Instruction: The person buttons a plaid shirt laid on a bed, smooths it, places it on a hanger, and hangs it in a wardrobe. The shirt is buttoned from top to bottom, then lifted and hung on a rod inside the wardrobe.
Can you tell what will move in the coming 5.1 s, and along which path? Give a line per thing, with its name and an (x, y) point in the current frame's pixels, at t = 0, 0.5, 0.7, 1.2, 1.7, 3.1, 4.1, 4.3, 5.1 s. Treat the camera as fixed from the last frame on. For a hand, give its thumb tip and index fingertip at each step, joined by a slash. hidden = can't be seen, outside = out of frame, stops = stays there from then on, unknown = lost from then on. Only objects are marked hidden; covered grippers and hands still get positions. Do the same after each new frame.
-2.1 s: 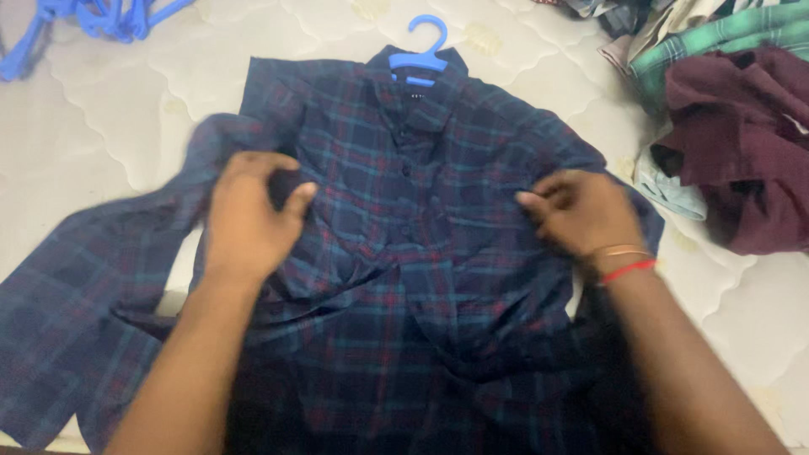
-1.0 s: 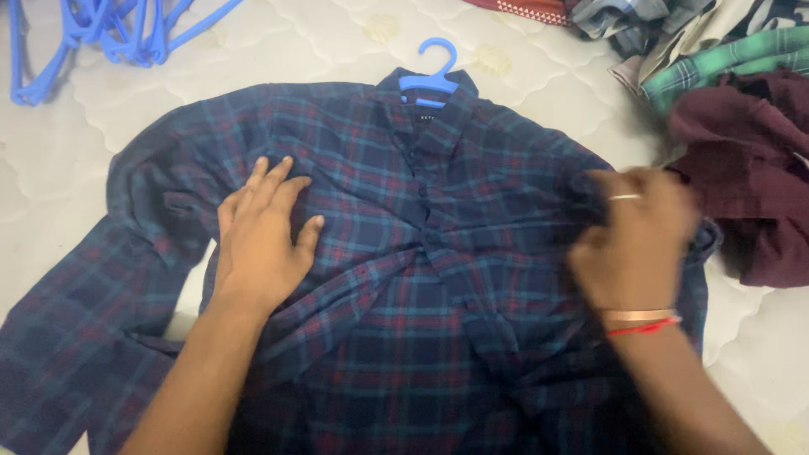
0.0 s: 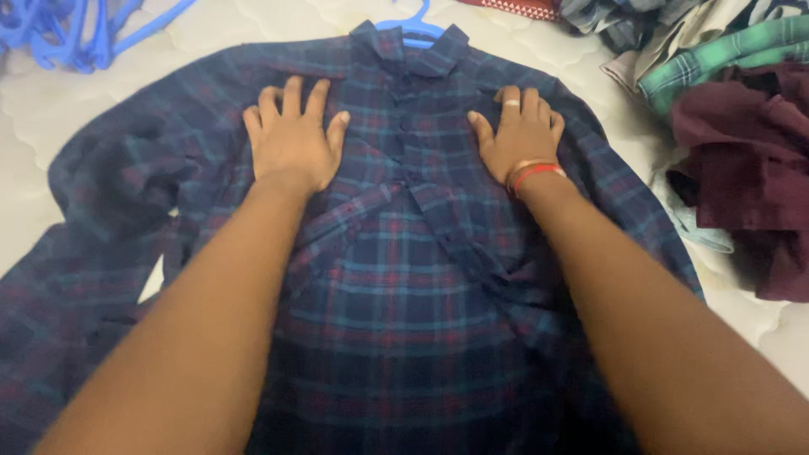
navy plaid shirt on a blue hanger: (404, 234) (396, 249) (389, 269) (397, 325) (406, 358) (400, 335) (405, 337) (399, 339) (397, 340)
left hand: (343, 117)/(320, 79) (350, 209)/(327, 170) (357, 286)/(337, 237) (356, 384)/(353, 357) (413, 363)/(399, 338) (395, 334)/(397, 325) (400, 336)/(400, 324) (394, 333)/(392, 319) (391, 332)/(388, 322)
right hand: (472, 119)/(499, 99) (473, 160)/(488, 123) (472, 193)/(480, 156) (451, 334)/(482, 276) (438, 359)/(440, 327) (415, 337)/(411, 327) (410, 344)/(408, 326) (402, 348)/(404, 327) (404, 353)/(402, 326)

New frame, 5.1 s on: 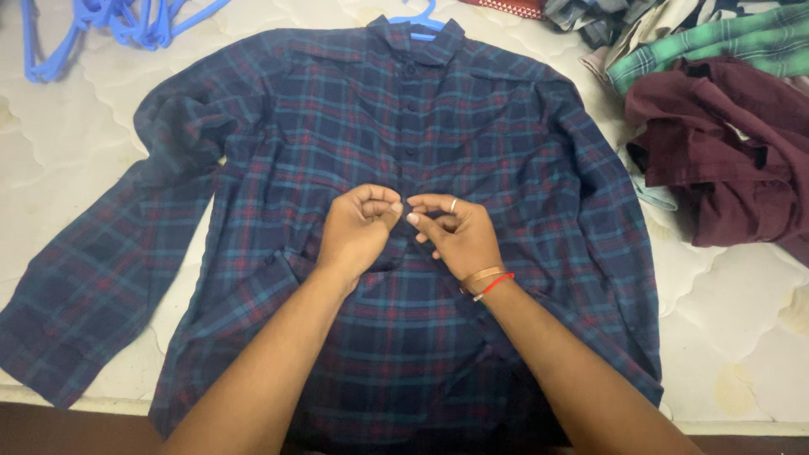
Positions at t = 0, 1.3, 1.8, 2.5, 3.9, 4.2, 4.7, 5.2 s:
navy plaid shirt on a blue hanger: (406, 212) (401, 214) (404, 215) (396, 221) (388, 291) (381, 296) (363, 257) (356, 242)
left hand: (401, 205)/(398, 200) (394, 209)/(376, 208) (398, 211)/(372, 219) (391, 222)/(386, 218) outside/(358, 425) (352, 432)/(342, 389) (346, 316)/(337, 287) (337, 288)/(326, 286)
right hand: (411, 220)/(409, 204) (408, 222)/(408, 207) (410, 217)/(409, 209) (413, 239)/(408, 208) (420, 451)/(414, 418) (417, 434)/(411, 414) (363, 320)/(395, 282) (384, 278)/(398, 280)

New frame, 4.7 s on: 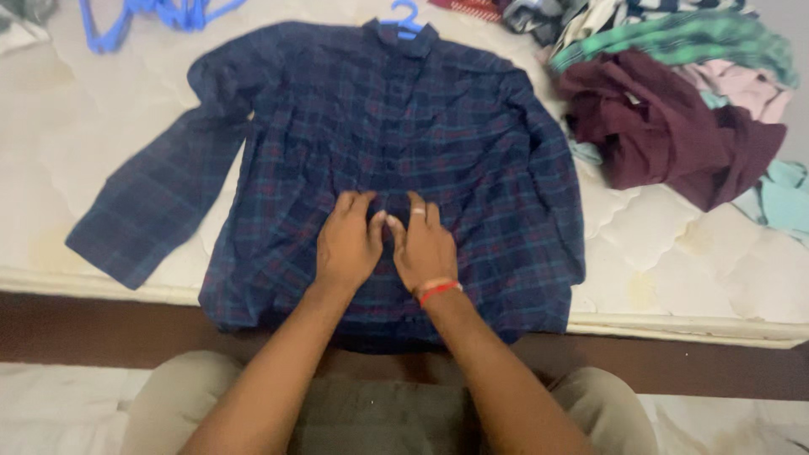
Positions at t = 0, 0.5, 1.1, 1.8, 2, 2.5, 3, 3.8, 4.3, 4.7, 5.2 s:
navy plaid shirt on a blue hanger: (392, 174) (383, 168) (382, 171) (378, 164) (380, 164) (389, 165) (383, 161) stops
left hand: (379, 215)/(372, 196) (370, 199)/(361, 197) (363, 208)/(365, 199) (372, 201)/(374, 194) (375, 204)/(374, 195) (382, 201)/(380, 194) (379, 199)/(374, 192) (380, 201)/(370, 184) (379, 198)/(368, 179) (377, 197)/(362, 188) (373, 198)/(361, 195)
right hand: (390, 220)/(412, 196) (400, 197)/(408, 202) (401, 204)/(403, 210) (397, 204)/(395, 201) (399, 205)/(399, 200) (404, 207)/(402, 203) (398, 205)/(397, 202) (391, 213)/(394, 204) stops

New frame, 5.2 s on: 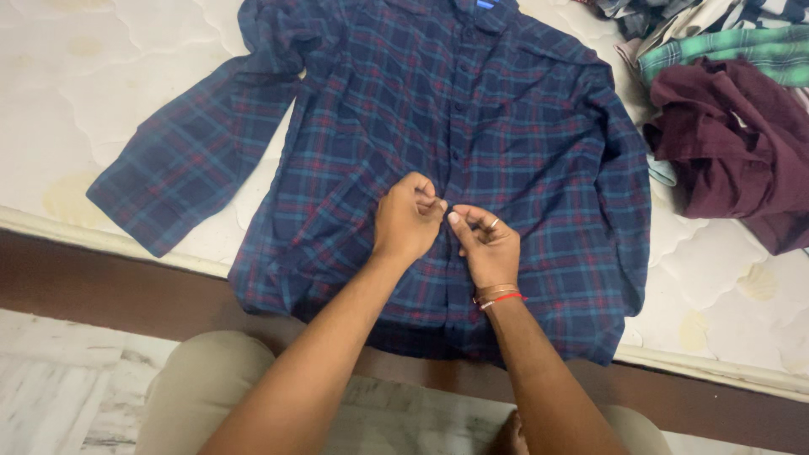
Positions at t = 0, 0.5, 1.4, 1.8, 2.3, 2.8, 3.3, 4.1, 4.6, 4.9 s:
navy plaid shirt on a blue hanger: (453, 164) (454, 165) (447, 170) (451, 176) (456, 174) (468, 180) (469, 183) (456, 187) (447, 187) (446, 181)
left hand: (442, 203)/(430, 198) (452, 207)/(434, 203) (440, 215)/(418, 203) (447, 220)/(427, 217) (440, 222)/(435, 218) (410, 232)/(404, 223) (409, 290)/(397, 266) (371, 273)/(372, 246) (430, 321)/(425, 309) (421, 279)/(419, 257)
right hand: (452, 218)/(454, 213) (454, 213)/(454, 217) (452, 217)/(449, 222) (466, 221)/(458, 224) (433, 250)/(456, 226) (453, 274)/(449, 238) (429, 313)/(432, 303) (470, 330)/(455, 290) (449, 332)/(438, 316) (440, 327)/(433, 309)

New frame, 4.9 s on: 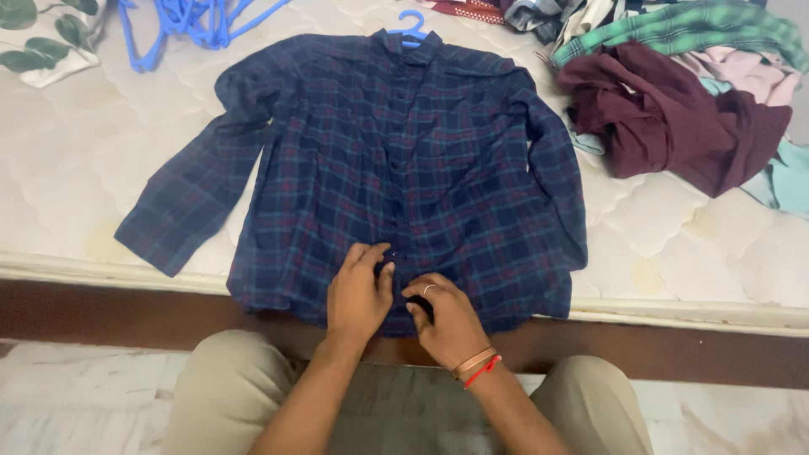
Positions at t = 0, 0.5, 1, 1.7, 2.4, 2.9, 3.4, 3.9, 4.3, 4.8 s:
left hand: (390, 265)/(386, 247) (396, 266)/(393, 263) (395, 267)/(396, 257) (410, 271)/(411, 262) (410, 271)/(409, 264) (409, 262)/(409, 259) (404, 262)/(397, 248) (403, 263)/(395, 252) (406, 267)/(389, 271) (405, 270)/(384, 278)
right hand: (412, 306)/(404, 291) (413, 285)/(406, 260) (404, 296)/(408, 249) (425, 282)/(423, 262) (422, 274)/(418, 262) (412, 283)/(415, 260) (406, 293)/(407, 259) (405, 292)/(410, 248) (414, 270)/(415, 255) (412, 267)/(417, 265)

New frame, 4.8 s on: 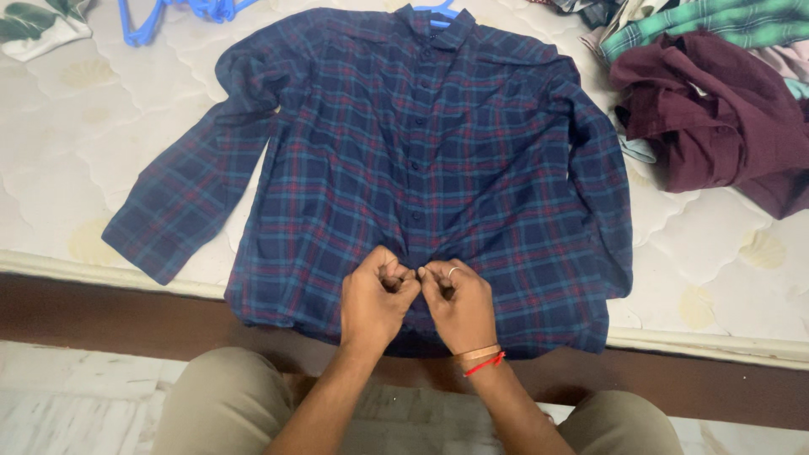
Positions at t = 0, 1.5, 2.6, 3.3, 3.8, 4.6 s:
navy plaid shirt on a blue hanger: (416, 168) (411, 180) (402, 174) (409, 178) (411, 182) (411, 187)
left hand: (414, 275)/(391, 283) (399, 316)/(404, 287) (260, 279)/(263, 290) (226, 267)/(219, 274) (236, 269)/(223, 271) (249, 285)/(228, 268)
right hand: (421, 272)/(426, 270) (438, 320)/(424, 266) (555, 275)/(568, 272) (564, 264)/(567, 282) (555, 284)/(571, 302) (383, 350)/(380, 320)

